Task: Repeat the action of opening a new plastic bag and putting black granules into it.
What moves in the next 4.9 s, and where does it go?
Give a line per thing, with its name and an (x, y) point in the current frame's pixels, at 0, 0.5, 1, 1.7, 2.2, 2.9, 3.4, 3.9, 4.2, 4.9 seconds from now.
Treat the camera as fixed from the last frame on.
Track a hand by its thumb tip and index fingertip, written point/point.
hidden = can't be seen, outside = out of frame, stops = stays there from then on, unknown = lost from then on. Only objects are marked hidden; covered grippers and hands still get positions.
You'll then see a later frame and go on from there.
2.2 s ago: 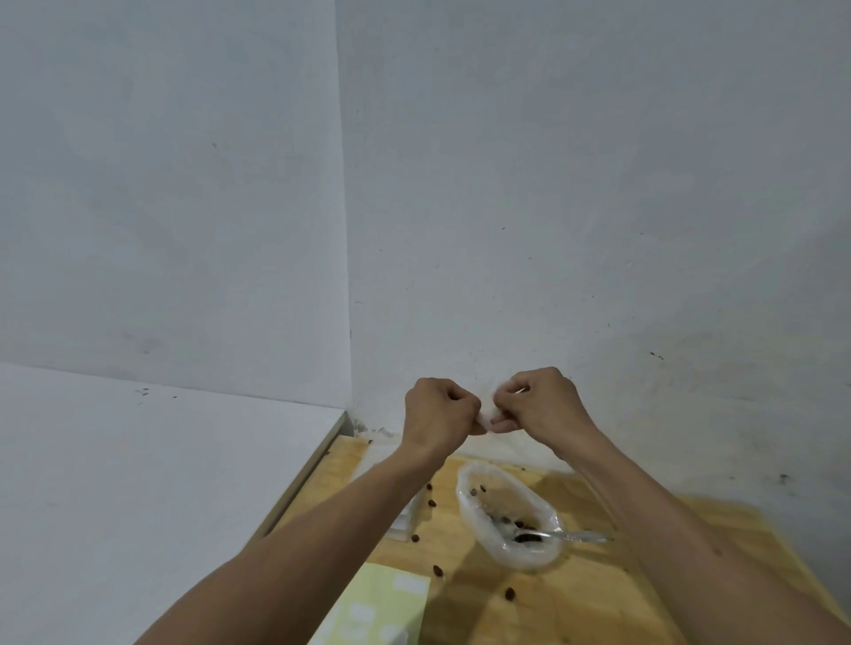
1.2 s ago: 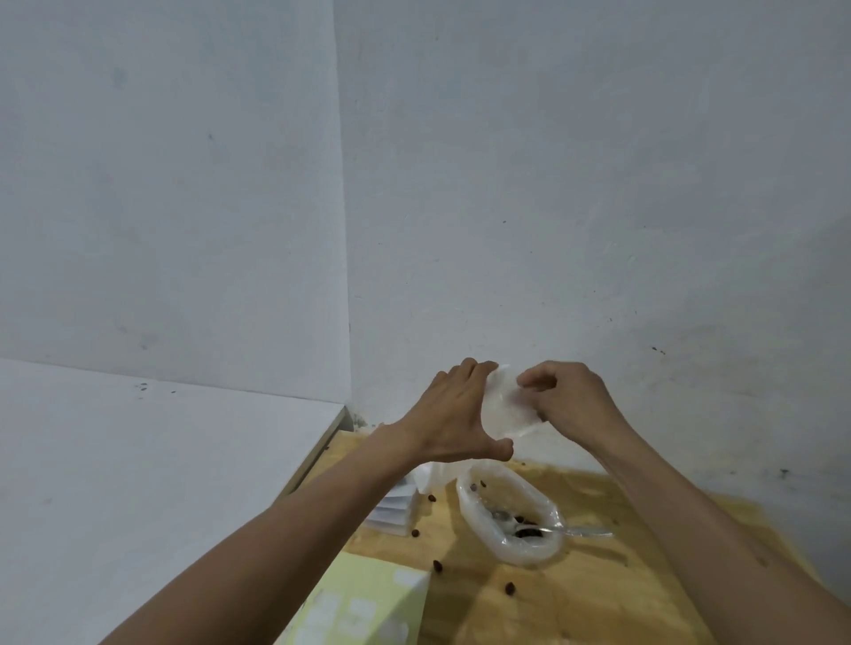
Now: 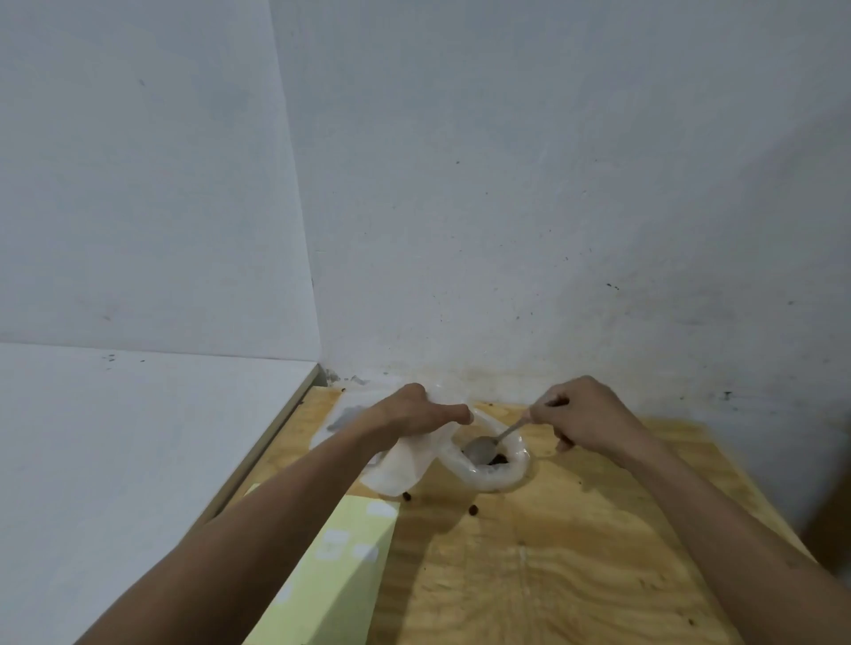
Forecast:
small clear zip bag: (406, 455) (430, 439) (458, 437) (431, 448) (427, 455) (437, 449) (435, 437) (454, 419) (439, 433) (431, 449)
metal spoon: (509, 431) (539, 432) (540, 445) (536, 440) (542, 398) (524, 386) (521, 415) (530, 424) (523, 434) (541, 387)
left hand: (478, 418)/(440, 419) (500, 408)/(464, 405) (514, 401)/(485, 410) (487, 413)/(457, 428) (484, 425)/(452, 418) (482, 401)/(464, 406) (476, 396)/(454, 411) (496, 384)/(479, 393) (486, 403)/(460, 411) (486, 413)/(459, 408)
right hand: (530, 411)/(535, 425) (563, 407)/(577, 438) (570, 429)/(570, 467) (570, 442)/(558, 453) (580, 394)/(571, 408) (544, 363)/(543, 389) (544, 398)/(544, 423) (551, 418)/(542, 447) (545, 429)/(529, 452) (577, 387)/(564, 398)

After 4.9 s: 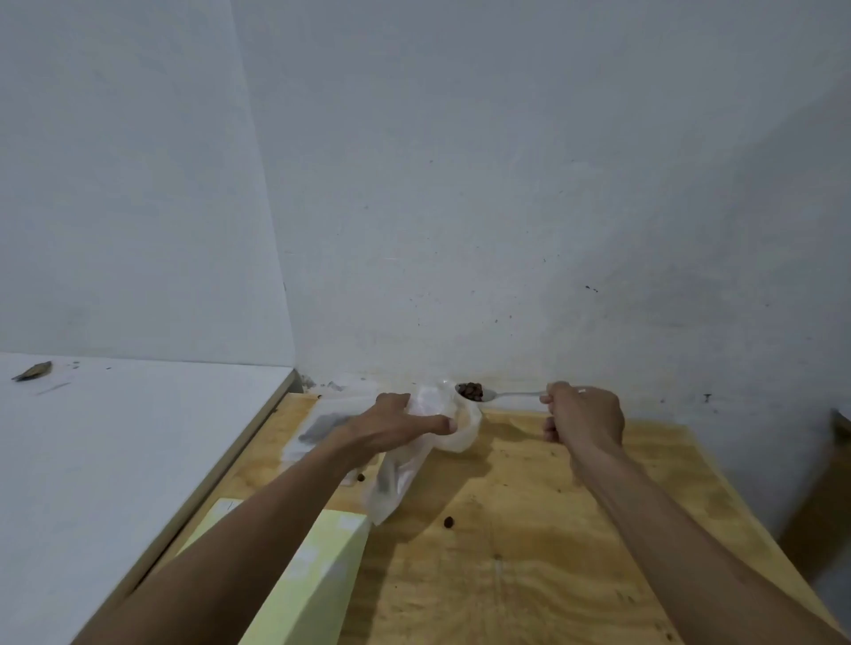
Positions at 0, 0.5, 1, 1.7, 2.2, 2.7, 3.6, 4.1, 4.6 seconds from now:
small clear zip bag: (404, 459) (402, 446) (404, 435) (395, 429) (422, 437) (409, 449) (403, 423) (421, 412) (498, 424)
metal spoon: (516, 394) (493, 346) (471, 405) (493, 419) (497, 431) (511, 399) (495, 398) (522, 436) (578, 470)
left hand: (460, 421)/(436, 415) (446, 398)/(431, 402) (437, 387)/(410, 403) (437, 389)/(422, 402) (467, 389)/(430, 401) (451, 397)/(436, 405) (440, 354)/(407, 368) (417, 334)/(436, 363) (478, 361)/(483, 373)
right hand: (555, 393)/(541, 405) (522, 323)/(521, 354) (497, 386)/(498, 409) (523, 423)/(504, 440) (522, 425)/(510, 453) (552, 401)/(539, 415) (518, 396)/(516, 396) (538, 451)/(540, 444) (636, 554)/(611, 501)

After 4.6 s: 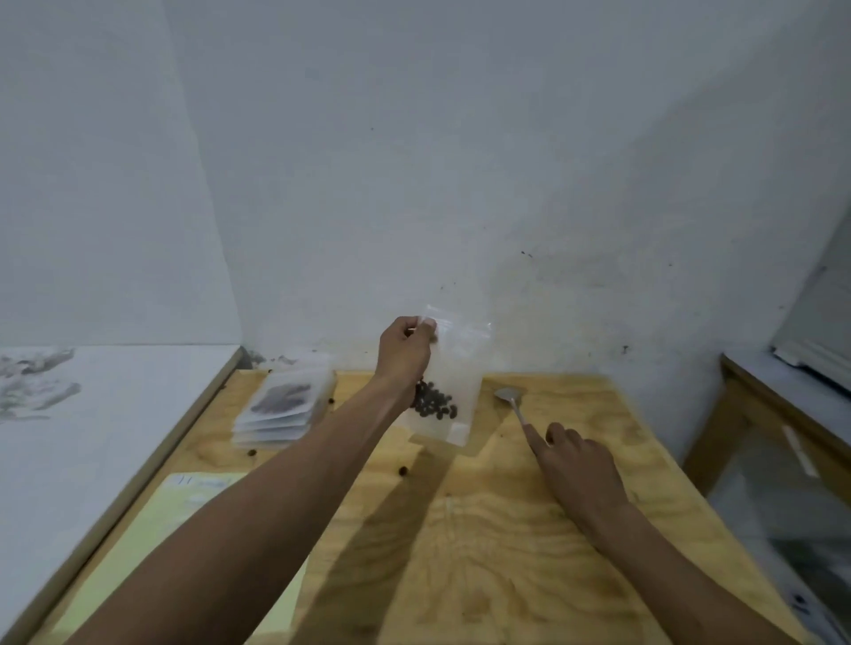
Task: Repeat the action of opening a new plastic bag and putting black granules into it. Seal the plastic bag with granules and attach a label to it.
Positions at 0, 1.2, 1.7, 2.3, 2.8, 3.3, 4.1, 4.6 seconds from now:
small clear zip bag: (447, 379) (401, 371) (321, 392) (199, 412) (91, 417) (87, 422) (185, 409) (223, 383)
small white label sticker: hidden hidden hidden hidden hidden (189, 488) (177, 371) (227, 342)
left hand: (426, 322)/(431, 334) (397, 310)/(402, 316) (320, 324)/(326, 324) (194, 349)/(201, 354) (66, 367)/(79, 366) (69, 367)/(80, 368) (167, 347)/(182, 348) (250, 346)/(237, 325)
right hand: (567, 482)/(547, 440) (429, 318)/(431, 325) (365, 333)/(376, 346) (274, 356)/(272, 356) (256, 473)/(250, 482) (219, 465)/(228, 480) (215, 362)/(221, 354) (247, 338)/(266, 331)

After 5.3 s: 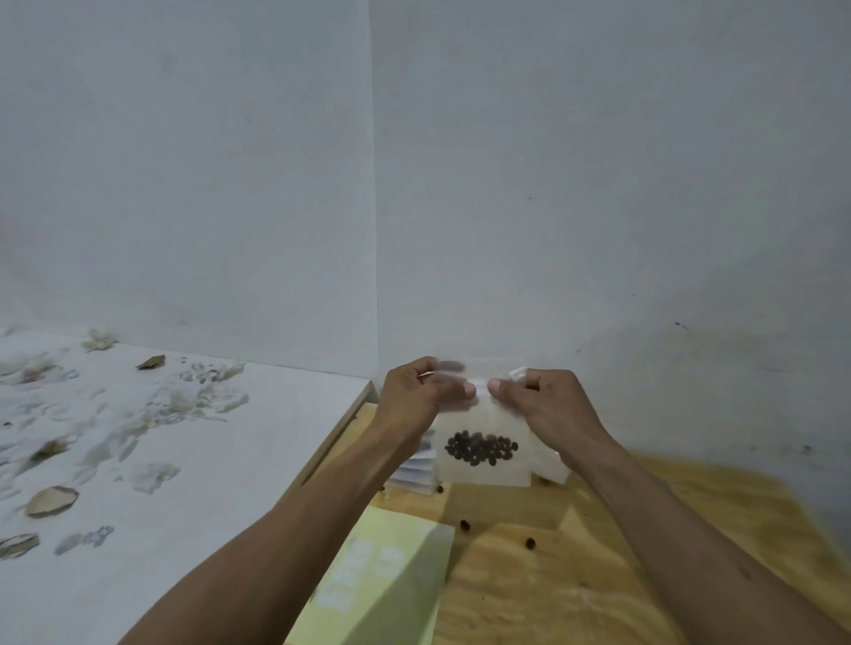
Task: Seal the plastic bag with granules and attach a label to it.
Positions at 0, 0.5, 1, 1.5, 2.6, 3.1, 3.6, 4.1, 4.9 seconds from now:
small clear zip bag: (483, 426) (618, 424) (781, 518) (768, 530) (750, 522) stops
clear zip bag of black granules: (412, 437) (412, 437) (412, 437) (412, 437) (419, 438) (403, 401) (321, 422) (305, 439) (311, 448)
small white label sticker: (481, 388) (617, 390) (776, 486) (765, 506) (752, 507) stops
left hand: (474, 390)/(465, 372) (612, 405)/(575, 389) (777, 524)/(745, 501) (792, 556)/(732, 523) (409, 416)/(381, 430) (379, 384)/(374, 398) (294, 392)/(297, 395) (273, 412)/(276, 414) (279, 412)/(284, 420)
right hand: (491, 379)/(503, 410) (656, 430)/(655, 411) (818, 526)/(826, 508) (820, 545)/(822, 537) (454, 423)/(466, 447) (427, 430)/(434, 423) (360, 513)/(379, 520) (368, 521)/(364, 521) (347, 485)/(357, 501)

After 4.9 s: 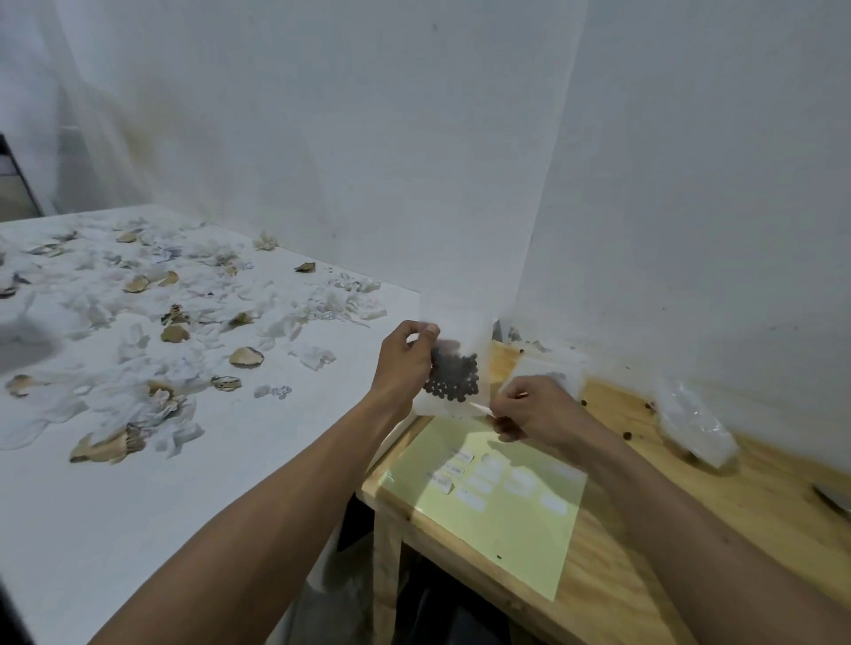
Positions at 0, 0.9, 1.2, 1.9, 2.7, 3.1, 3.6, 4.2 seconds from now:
clear zip bag of black granules: (453, 364) (589, 381) (611, 379) (703, 398) outside outside outside outside
small white label sticker: (484, 411) (601, 348) (621, 345) (723, 363) outside outside outside outside
left hand: (437, 322)/(440, 332) (588, 343)/(587, 350) (598, 337)/(600, 340) (675, 355)/(665, 379) outside outside outside (646, 372)/(625, 357)
right hand: (490, 404)/(500, 420) (596, 340)/(595, 341) (617, 336)/(654, 325) (718, 371)/(712, 395) outside outside outside (720, 388)/(718, 379)

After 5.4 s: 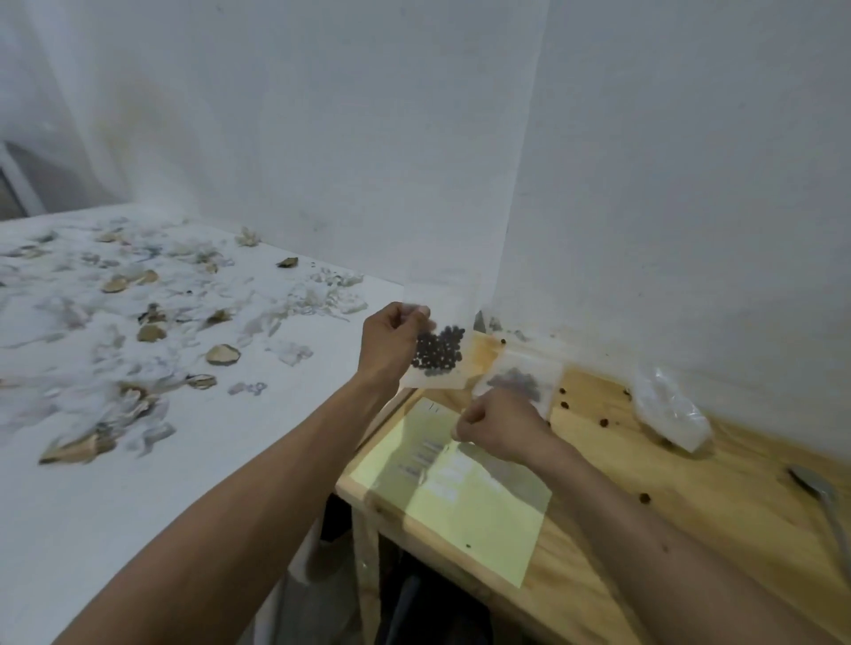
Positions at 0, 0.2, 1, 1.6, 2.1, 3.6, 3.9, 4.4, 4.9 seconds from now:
clear zip bag of black granules: (437, 338) (426, 348) (426, 362) (506, 378) (526, 371) outside outside outside outside
small white label sticker: hidden hidden (435, 387) (510, 331) (528, 335) outside outside outside hidden
left hand: (424, 309)/(425, 316) (409, 314)/(410, 323) (408, 327)/(414, 337) (502, 321)/(513, 332) (522, 328)/(528, 331) outside outside outside (827, 432)/(796, 411)
right hand: (453, 433)/(463, 444) (443, 442)/(459, 446) (451, 387)/(454, 391) (524, 325)/(520, 324) (539, 329)/(569, 318) outside outside outside outside

